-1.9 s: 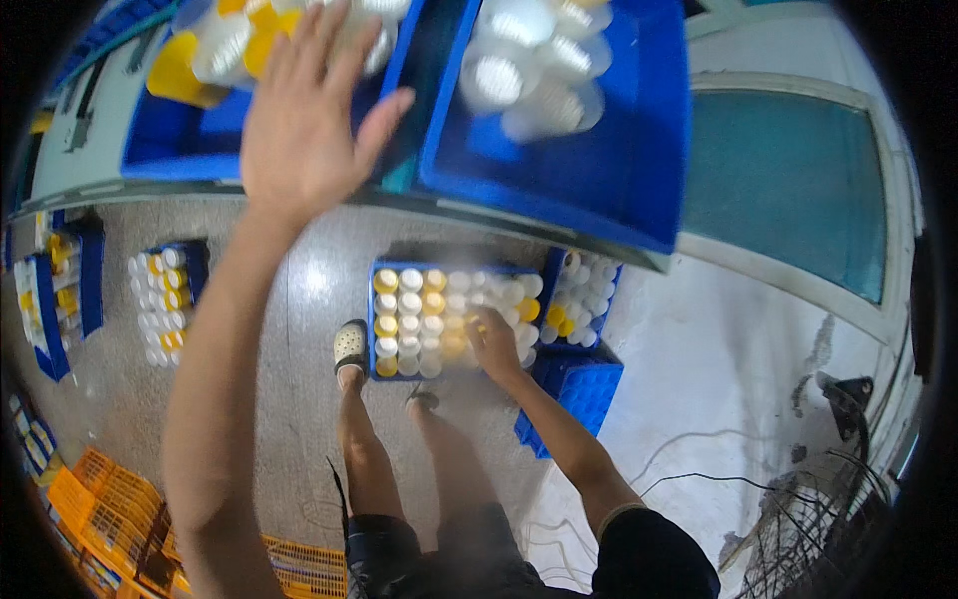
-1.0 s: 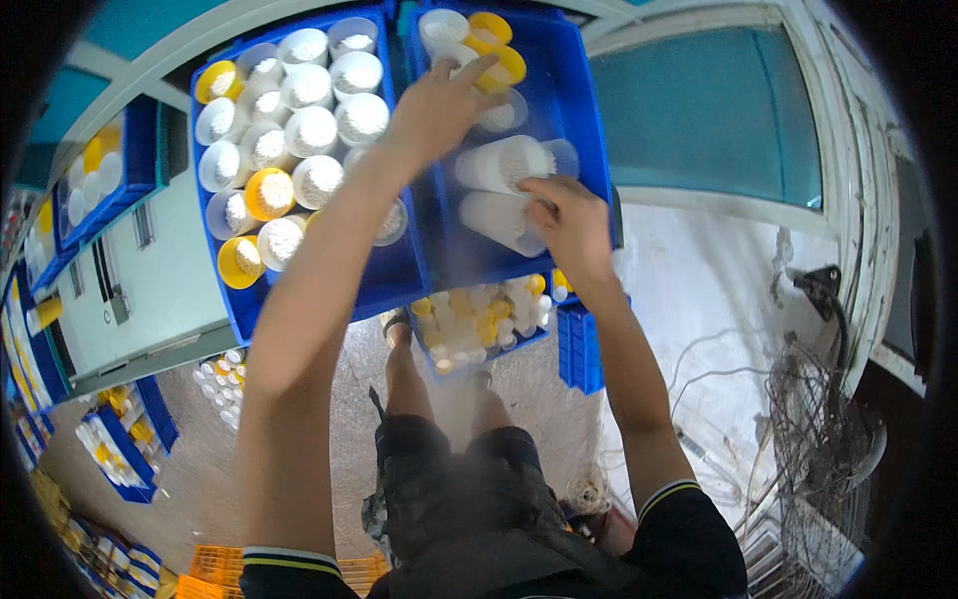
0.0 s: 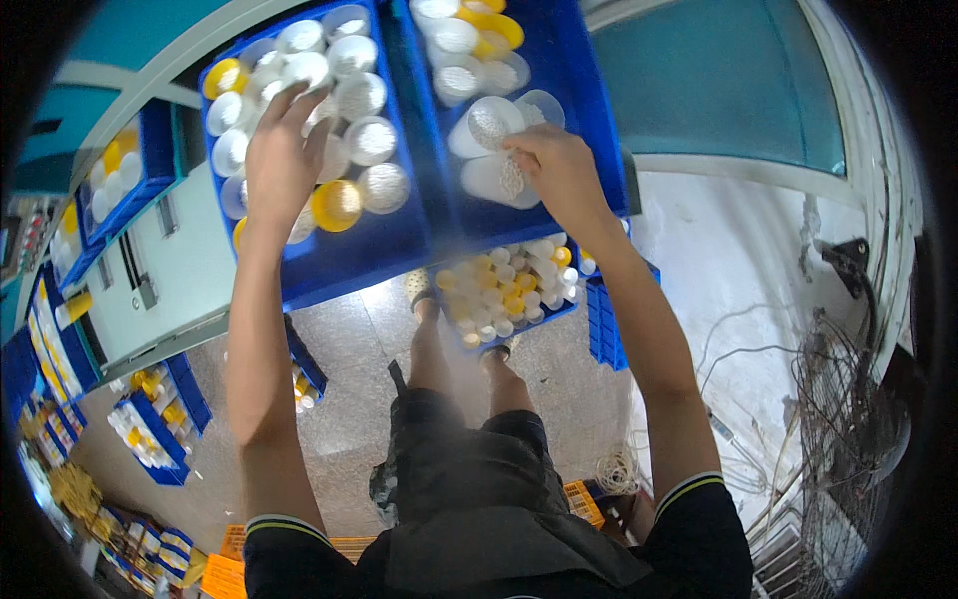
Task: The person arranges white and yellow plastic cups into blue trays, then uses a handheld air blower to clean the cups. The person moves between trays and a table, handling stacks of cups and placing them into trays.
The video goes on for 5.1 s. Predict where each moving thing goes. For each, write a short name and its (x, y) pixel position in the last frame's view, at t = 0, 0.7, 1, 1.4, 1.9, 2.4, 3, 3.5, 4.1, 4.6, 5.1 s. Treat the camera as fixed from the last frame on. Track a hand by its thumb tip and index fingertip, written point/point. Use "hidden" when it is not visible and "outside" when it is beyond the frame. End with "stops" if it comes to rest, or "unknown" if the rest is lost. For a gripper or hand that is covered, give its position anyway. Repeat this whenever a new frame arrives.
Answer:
large bunch of white and yellow filled cups: (311, 157) (313, 164) (307, 241) (493, 393) (505, 317) stops
bunch of one yellow and three white cups: (247, 82) (247, 82) (247, 82) (247, 82) (247, 82) (247, 82) (247, 82) (251, 88) (421, 403) (464, 278) (477, 280)
bunch of four white cups: (326, 45) (326, 45) (326, 45) (326, 45) (326, 45) (326, 45) (326, 45) (335, 58) (528, 355) (518, 261) (514, 263)
left hand: (321, 122)/(324, 88) (295, 180)/(286, 134) (274, 260)/(255, 213) (484, 420)/(480, 392) (494, 333)/(491, 311) (501, 336)/(492, 310) (359, 115)/(342, 82) (252, 84)/(255, 75) (414, 426)/(418, 409) (470, 286)/(471, 278) (493, 301)/(484, 285)
right hand: (520, 156)/(510, 141) (346, 168)/(327, 121) (377, 231)/(334, 180) (536, 404)/(518, 375) (528, 322)/(521, 300) (531, 324)/(524, 302) (514, 132)/(507, 112) (323, 69)/(318, 55) (549, 367)/(534, 361) (521, 267)/(515, 260) (524, 274)/(517, 260)

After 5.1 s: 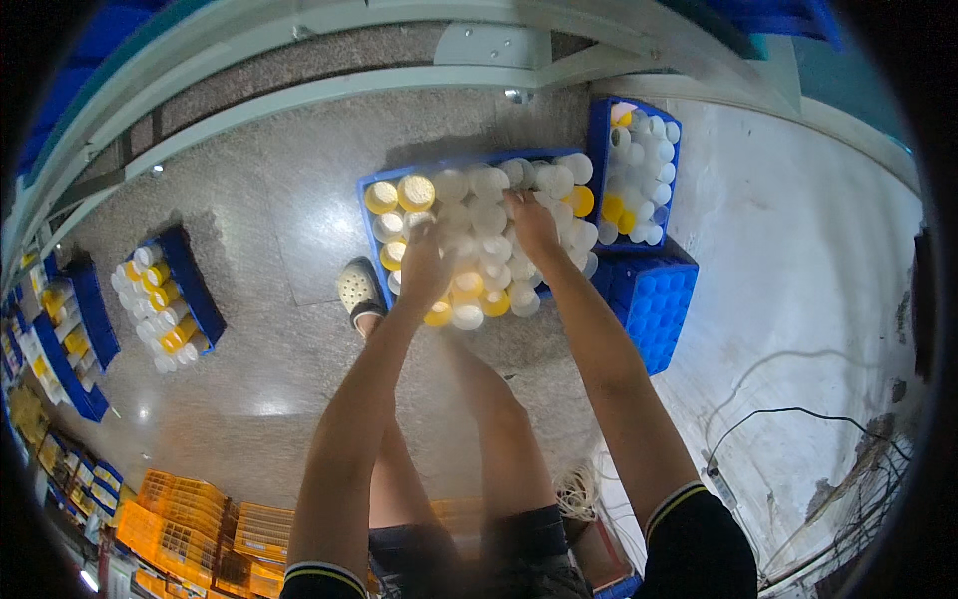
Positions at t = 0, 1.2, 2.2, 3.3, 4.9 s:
bunch of white filled cups: hidden hidden (631, 494) (467, 248) hidden
white filled cups: hidden hidden (346, 433) (421, 302) hidden

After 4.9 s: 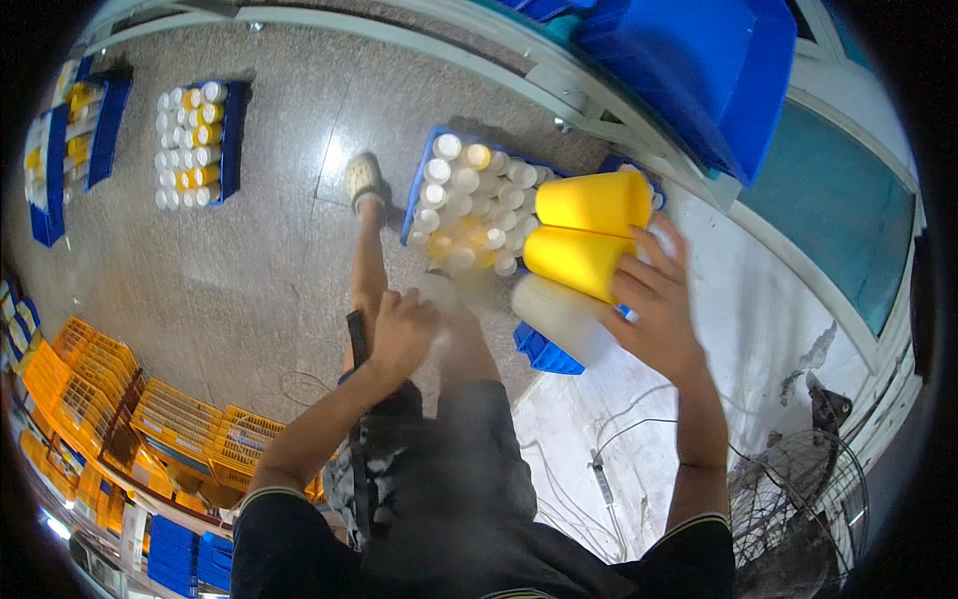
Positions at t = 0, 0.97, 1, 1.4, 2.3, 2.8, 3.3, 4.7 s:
blue plastic tray: outside outside outside outside (223, 438) (225, 516) (180, 507) (165, 519)
blue plastic tray: (692, 75) (692, 75) (692, 75) (692, 75) (343, 158) (126, 368) (90, 402) (131, 470)
bunch of two yellow cups and one white: (584, 258) (458, 170) (458, 170) (458, 170) hidden hidden hidden hidden
white filled cups: (434, 299) (419, 239) (419, 236) (400, 230) hidden hidden hidden hidden
short stack of white and yellow cups: hidden hidden hidden hidden (144, 506) (144, 506) (144, 506) (145, 530)
left hand: (428, 327)/(430, 316) (431, 259)/(430, 258) (432, 259)/(431, 258) (442, 35)/(436, 28) (273, 467)/(274, 459) (255, 528)/(255, 521) (185, 501)/(186, 495) (153, 534)/(147, 525)
right hand: (605, 294)/(605, 274) (504, 178)/(508, 168) (532, 171)/(535, 162) (715, 142)/(691, 143) (474, 290)/(464, 272) (143, 414)/(146, 411) (86, 416)/(89, 410) (113, 469)/(113, 469)

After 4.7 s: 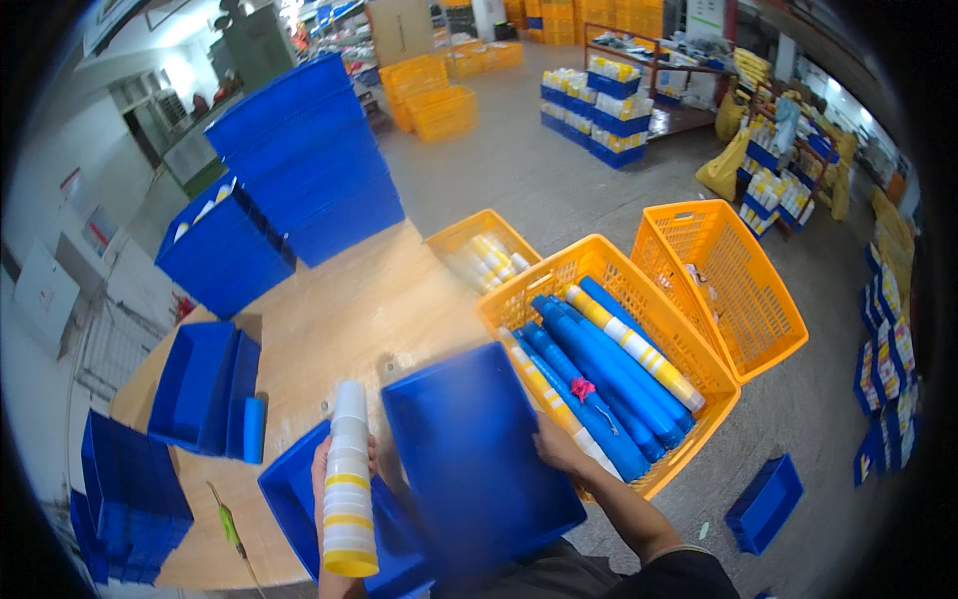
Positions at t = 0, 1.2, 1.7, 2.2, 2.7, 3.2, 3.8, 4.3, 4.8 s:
blue plastic tray: (479, 457) (440, 463) stops
short stack of white and yellow cups: (349, 479) (405, 524) (406, 526) (423, 516) (407, 527) (423, 528) (421, 527) (426, 533) (458, 541)
left hand: (327, 432)/(360, 427) (369, 478)/(412, 477) (367, 498)/(411, 494) (406, 490)/(438, 498) (382, 507)/(419, 509) (404, 520)/(436, 524) (401, 525)/(435, 525) (417, 549)/(447, 548) (437, 538)/(467, 536)
right hand: (530, 438)/(533, 413) (396, 434)/(388, 462) (397, 440)/(387, 465) (425, 442)/(414, 465) (407, 450)/(396, 474) (426, 473)/(421, 484) (422, 480)/(414, 497) (420, 490)/(413, 511) (494, 446)/(470, 471)

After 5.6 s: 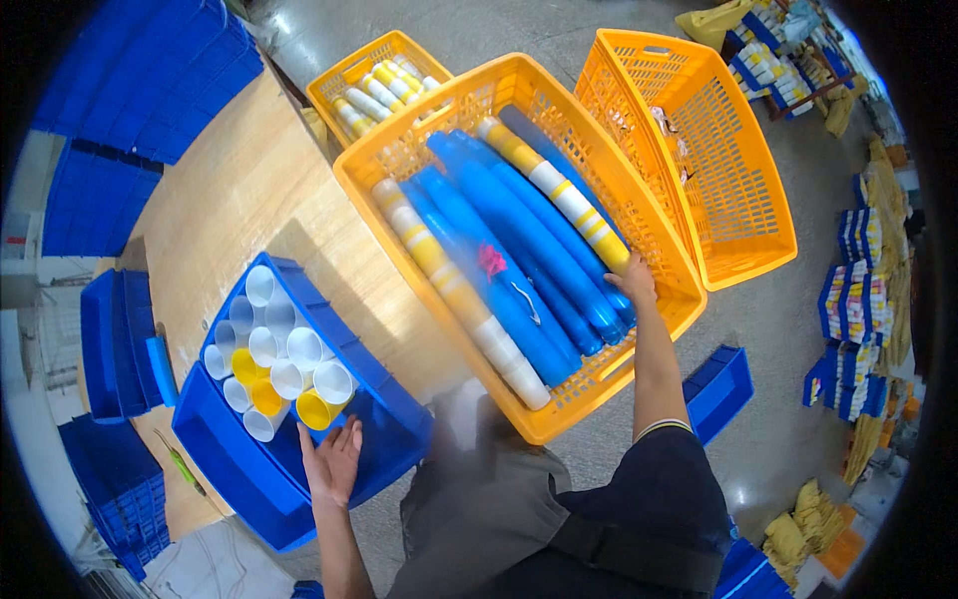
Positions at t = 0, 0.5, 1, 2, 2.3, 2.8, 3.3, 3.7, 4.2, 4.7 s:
long stack of yellow and white cups: (557, 192) (533, 184) (311, 303) (353, 584) (363, 590) (374, 588) (361, 597) outside outside outside
translucent plastic cup: hidden hidden hidden (305, 458) (288, 425) stops
yellow plastic cup: hidden hidden hidden hidden hidden hidden (310, 496) (311, 454) stops
white plastic cup: hidden hidden hidden hidden hidden hidden hidden (313, 486) (330, 488) (300, 470)
left hand: (297, 425)/(340, 420) (309, 431)/(334, 426) (378, 438)/(404, 423) (282, 529)/(310, 519) (295, 527)/(323, 525) (310, 521)/(345, 514) (300, 525)/(333, 518) (305, 541)/(332, 534) (251, 566)/(290, 548) (296, 565)/(332, 542)
right hand: (608, 274)/(633, 254) (580, 260)/(600, 245) (494, 401)/(512, 354) (292, 459)/(293, 472) (306, 460)/(312, 481) (353, 435)/(342, 458) (314, 493)/(318, 501) (304, 474)/(305, 487) (304, 481)/(309, 475) (351, 447)/(322, 422)

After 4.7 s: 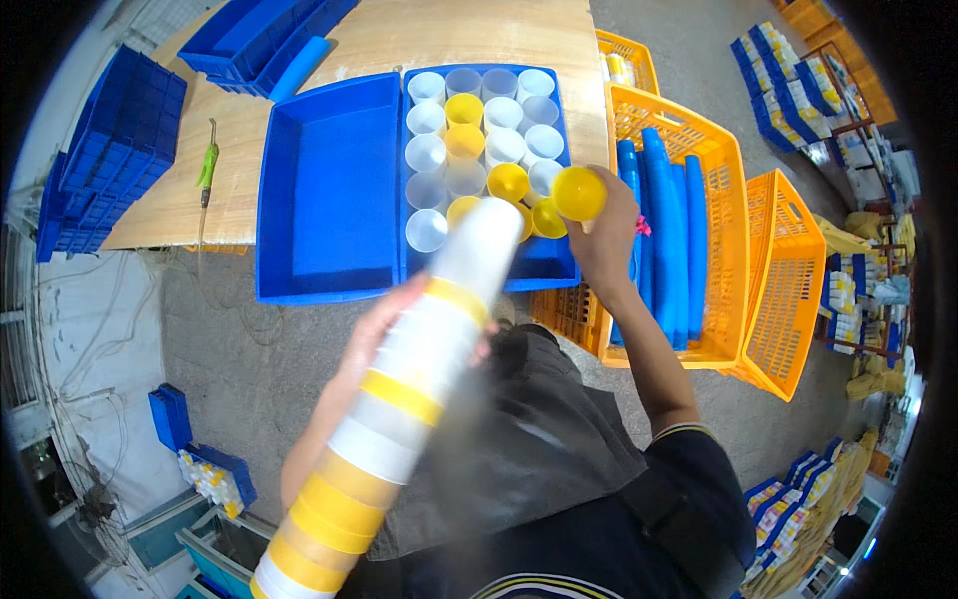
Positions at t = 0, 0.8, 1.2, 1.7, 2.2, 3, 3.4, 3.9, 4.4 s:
long stack of yellow and white cups: (397, 401) (381, 418) (373, 423) (375, 429) (288, 339) (261, 234) (256, 230) (249, 230) (258, 243)
yellow plastic cup: (578, 195) (551, 248) stops
yellow plastic cup: hidden hidden (469, 226) (462, 248) stops
white plastic cup: hidden hidden hidden (442, 200) (412, 230) hidden hidden (400, 234) (400, 234)
translucent plastic cup: hidden hidden hidden hidden hidden (346, 111) (357, 92) stops
translucent plastic cup: hidden hidden hidden hidden hidden hidden (308, 119) (299, 94) (299, 94)
yellow plastic cup: hidden hidden hidden hidden hidden hidden hidden (255, 140) (243, 111)
left hand: (414, 272)/(467, 284) (375, 299)/(428, 311) (351, 319)/(404, 306) (318, 343)/(377, 316) (270, 259)/(315, 260) (274, 155)/(305, 167) (265, 155)/(294, 170) (249, 180)/(281, 189) (258, 184)/(296, 199)
right hand: (547, 226)/(568, 184) (490, 287)/(482, 233) (464, 245)/(469, 194) (427, 228)/(434, 178) (446, 271)/(423, 248) (378, 104)/(346, 118) (339, 117)/(312, 139) (297, 143)/(287, 160) (358, 141)/(339, 158)

